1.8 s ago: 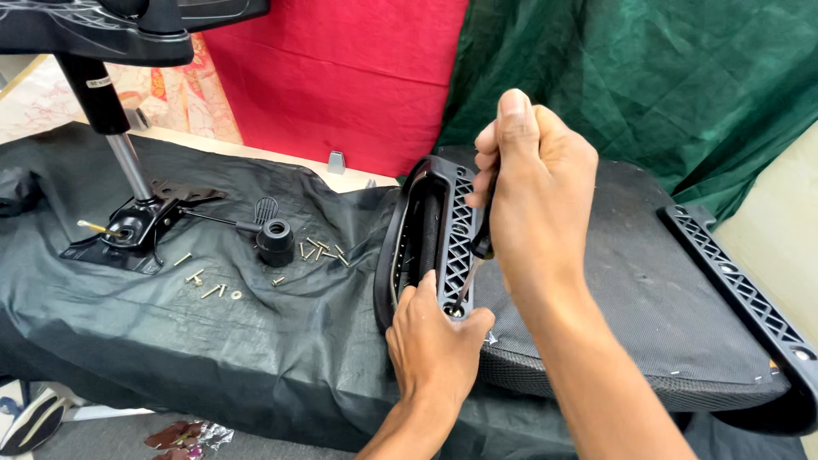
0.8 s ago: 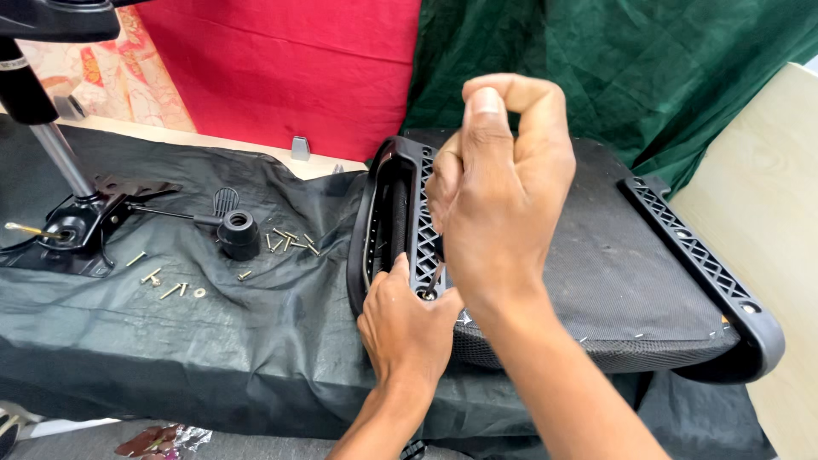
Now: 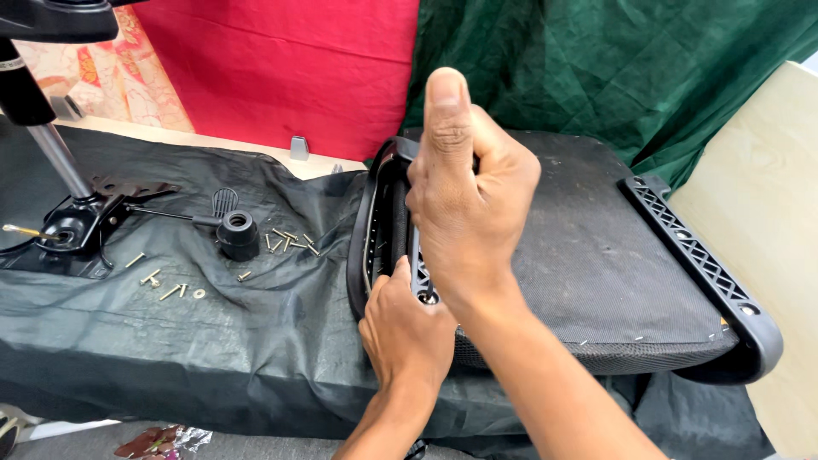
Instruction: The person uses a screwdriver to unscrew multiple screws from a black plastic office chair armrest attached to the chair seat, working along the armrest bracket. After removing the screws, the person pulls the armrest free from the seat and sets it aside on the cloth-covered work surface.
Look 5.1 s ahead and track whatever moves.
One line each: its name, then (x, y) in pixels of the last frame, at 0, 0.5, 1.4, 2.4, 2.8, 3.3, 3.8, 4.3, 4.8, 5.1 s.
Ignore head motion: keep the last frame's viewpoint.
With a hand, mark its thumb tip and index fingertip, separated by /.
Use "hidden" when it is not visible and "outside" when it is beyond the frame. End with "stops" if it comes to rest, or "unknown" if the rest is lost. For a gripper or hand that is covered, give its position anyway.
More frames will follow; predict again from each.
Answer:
black-handled screwdriver: (455, 226) (461, 216) hidden (448, 243) (474, 217) (456, 254) (451, 233) (446, 213) (438, 238) (439, 220)
silver armrest screw: (428, 299) (428, 297) hidden (436, 302) (433, 298) (446, 303) (436, 302) (427, 301) stops
left hand: (452, 282)/(400, 255) (453, 294)/(403, 261) (459, 288)/(420, 274) (458, 297)/(398, 255) (456, 295)/(399, 258) (463, 298)/(404, 255) (443, 278)/(422, 282) (456, 294)/(399, 253) stops
right hand: (443, 104)/(431, 180) (487, 109)/(461, 139) (479, 120)/(438, 159) (475, 109)/(451, 173) (508, 92)/(481, 123) (476, 96)/(482, 193) (467, 85)/(429, 133) (461, 79)/(432, 136) (475, 58)/(455, 161) (433, 67)/(441, 162)

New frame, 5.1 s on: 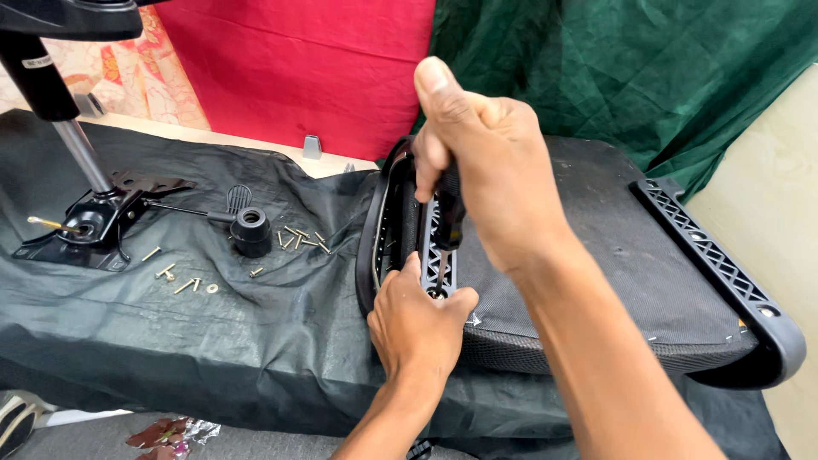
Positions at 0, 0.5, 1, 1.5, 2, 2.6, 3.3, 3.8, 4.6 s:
black-handled screwdriver: (450, 215) (463, 212) (476, 210) (488, 208) (484, 209) (480, 198) (512, 201) (476, 180) (483, 181)
black chair seat with armrests: (569, 253) (569, 253) (569, 253) (569, 253) (569, 253) (566, 251) (566, 243) (559, 237) (561, 237)
silver armrest screw: (438, 295) (436, 294) (440, 289) (445, 293) (438, 289) (442, 287) (448, 285) (440, 273) (439, 271)
left hand: (466, 292)/(408, 252) (464, 293)/(427, 280) (464, 277)/(408, 247) (466, 290)/(409, 248) (464, 285)/(432, 283) (447, 279)/(419, 269) (462, 243)/(457, 245) (453, 233)/(450, 242) (456, 233)/(450, 239)
right hand: (445, 58)/(452, 156) (426, 111)/(424, 159) (505, 90)/(485, 155) (518, 67)/(511, 145) (572, 40)/(535, 129) (508, 71)/(478, 135) (576, 113)/(538, 145) (468, 129)/(500, 83) (460, 128)/(505, 74)

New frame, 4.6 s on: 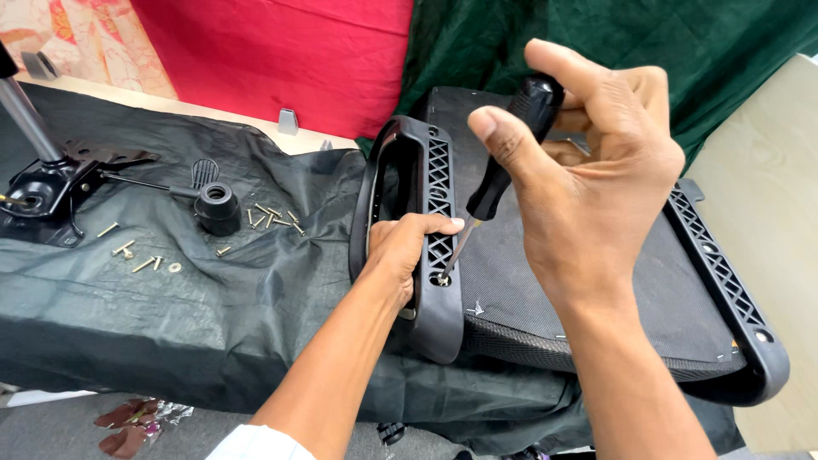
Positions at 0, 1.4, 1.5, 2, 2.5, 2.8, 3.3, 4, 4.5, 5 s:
black-handled screwdriver: (496, 179) (495, 188) (498, 186) (501, 187) (512, 190) (510, 184) (509, 177) (503, 178) (508, 181) (500, 173)
right hand: (474, 117)/(531, 56) (495, 129)/(518, 54) (465, 136)/(518, 65) (482, 133)/(542, 56) (516, 114)/(564, 44) (508, 118)/(561, 51) (525, 117)/(560, 44) (511, 104)/(555, 43) (530, 91)/(554, 27) (498, 107)/(543, 45)

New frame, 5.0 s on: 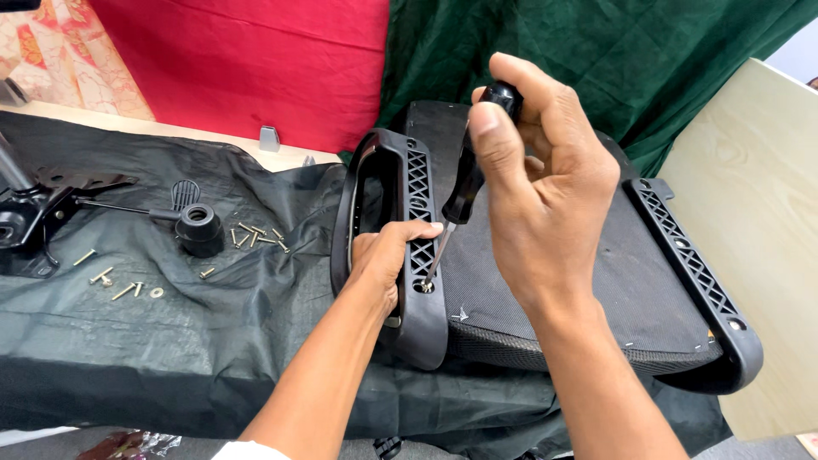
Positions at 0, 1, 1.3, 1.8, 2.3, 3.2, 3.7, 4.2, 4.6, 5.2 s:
black-handled screwdriver: (467, 185) (475, 190) (474, 194) (472, 187) (482, 195) (474, 187) (473, 187) (270, 257) hidden hidden
left hand: (434, 230)/(426, 240) (432, 233)/(424, 239) (430, 230)/(425, 237) (432, 232)/(425, 237) (433, 232)/(423, 239) (432, 233)/(423, 240) (434, 234)/(425, 241) (430, 236)/(429, 228) (399, 233)/(423, 232) (416, 232)/(438, 233)
right hand: (460, 123)/(498, 64) (468, 128)/(504, 67) (453, 132)/(494, 77) (465, 122)/(500, 61) (501, 121)/(506, 57) (468, 113)/(500, 72) (464, 114)/(501, 71) (342, 243)/(371, 178) (333, 266)/(341, 271) (353, 274)/(356, 269)

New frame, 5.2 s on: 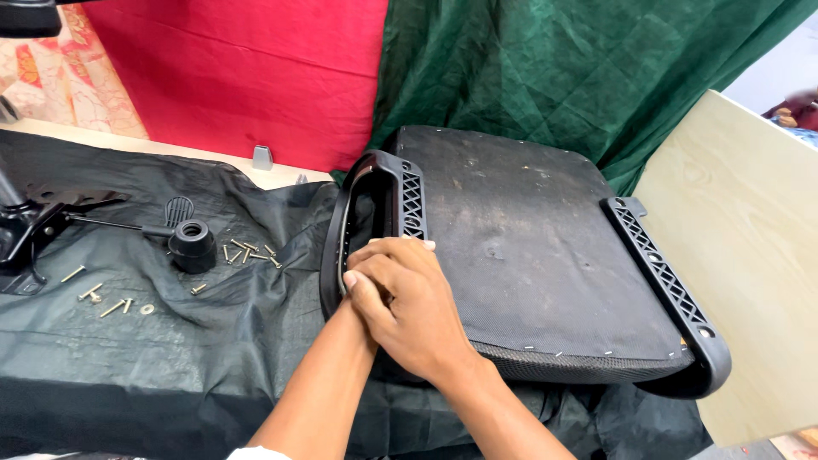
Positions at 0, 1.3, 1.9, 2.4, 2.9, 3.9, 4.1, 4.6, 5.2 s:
black-handled screwdriver: hidden hidden hidden hidden (640, 244) (487, 175) (454, 181) (461, 183) (450, 184)
black chair seat with armrests: (524, 253) (482, 242) (479, 265) (486, 269) (489, 267) (490, 250) (491, 246) (504, 254) (501, 253)
silver armrest screw: hidden (350, 298) (350, 298) (350, 298) (350, 298) (350, 298) (350, 298) (366, 304) (366, 302)
left hand: (408, 243)/(429, 243) (377, 224)/(375, 239) (370, 242)/(369, 260) (377, 241)/(371, 257) (380, 245)/(377, 258) (374, 242)/(370, 256) (376, 238)/(370, 254) (382, 241)/(378, 257) (375, 241)/(379, 252)
right hand: (352, 282)/(355, 278) (624, 265)/(616, 265) (539, 271)/(540, 272) (540, 283)/(549, 281) (641, 228)/(663, 222) (477, 163)/(530, 96) (436, 182)/(497, 91) (422, 189)/(495, 77) (422, 190)/(473, 63)

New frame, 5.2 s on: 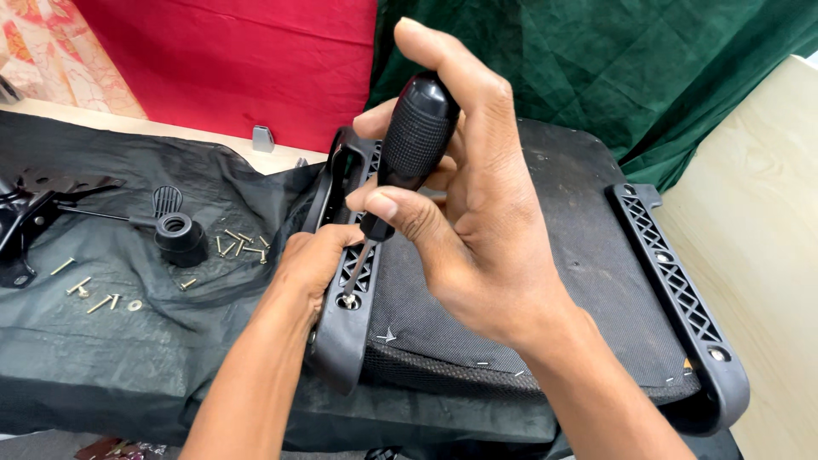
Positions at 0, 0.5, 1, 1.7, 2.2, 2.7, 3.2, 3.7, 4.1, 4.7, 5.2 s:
black-handled screwdriver: (394, 185) (376, 173) (366, 177) (364, 172) (341, 173) (336, 168) (370, 170) (365, 166) (384, 174) (396, 168) (350, 333)
black chair seat with armrests: (506, 253) (505, 254) (506, 255) (507, 254) (509, 253) (511, 252) (510, 253) (507, 251) (512, 251) (528, 252) (507, 252)
left hand: (363, 234)/(369, 246) (376, 230)/(366, 249) (359, 236)/(375, 245) (375, 235)/(367, 252) (369, 224)/(366, 245) (357, 223)/(362, 240) (377, 227)/(364, 243) (373, 226)/(364, 244) (369, 233)/(371, 250) (372, 214)/(377, 248) (383, 219)/(387, 233)
right hand: (361, 191)/(415, 21) (338, 194)/(368, 49) (313, 155)/(344, 41) (330, 126)/(360, 24) (294, 153)/(317, 39) (261, 143)/(296, 12) (324, 121)/(364, 16) (340, 96)/outside (346, 139)/(391, 30) (342, 124)/(385, 27) (337, 233)/(349, 177)

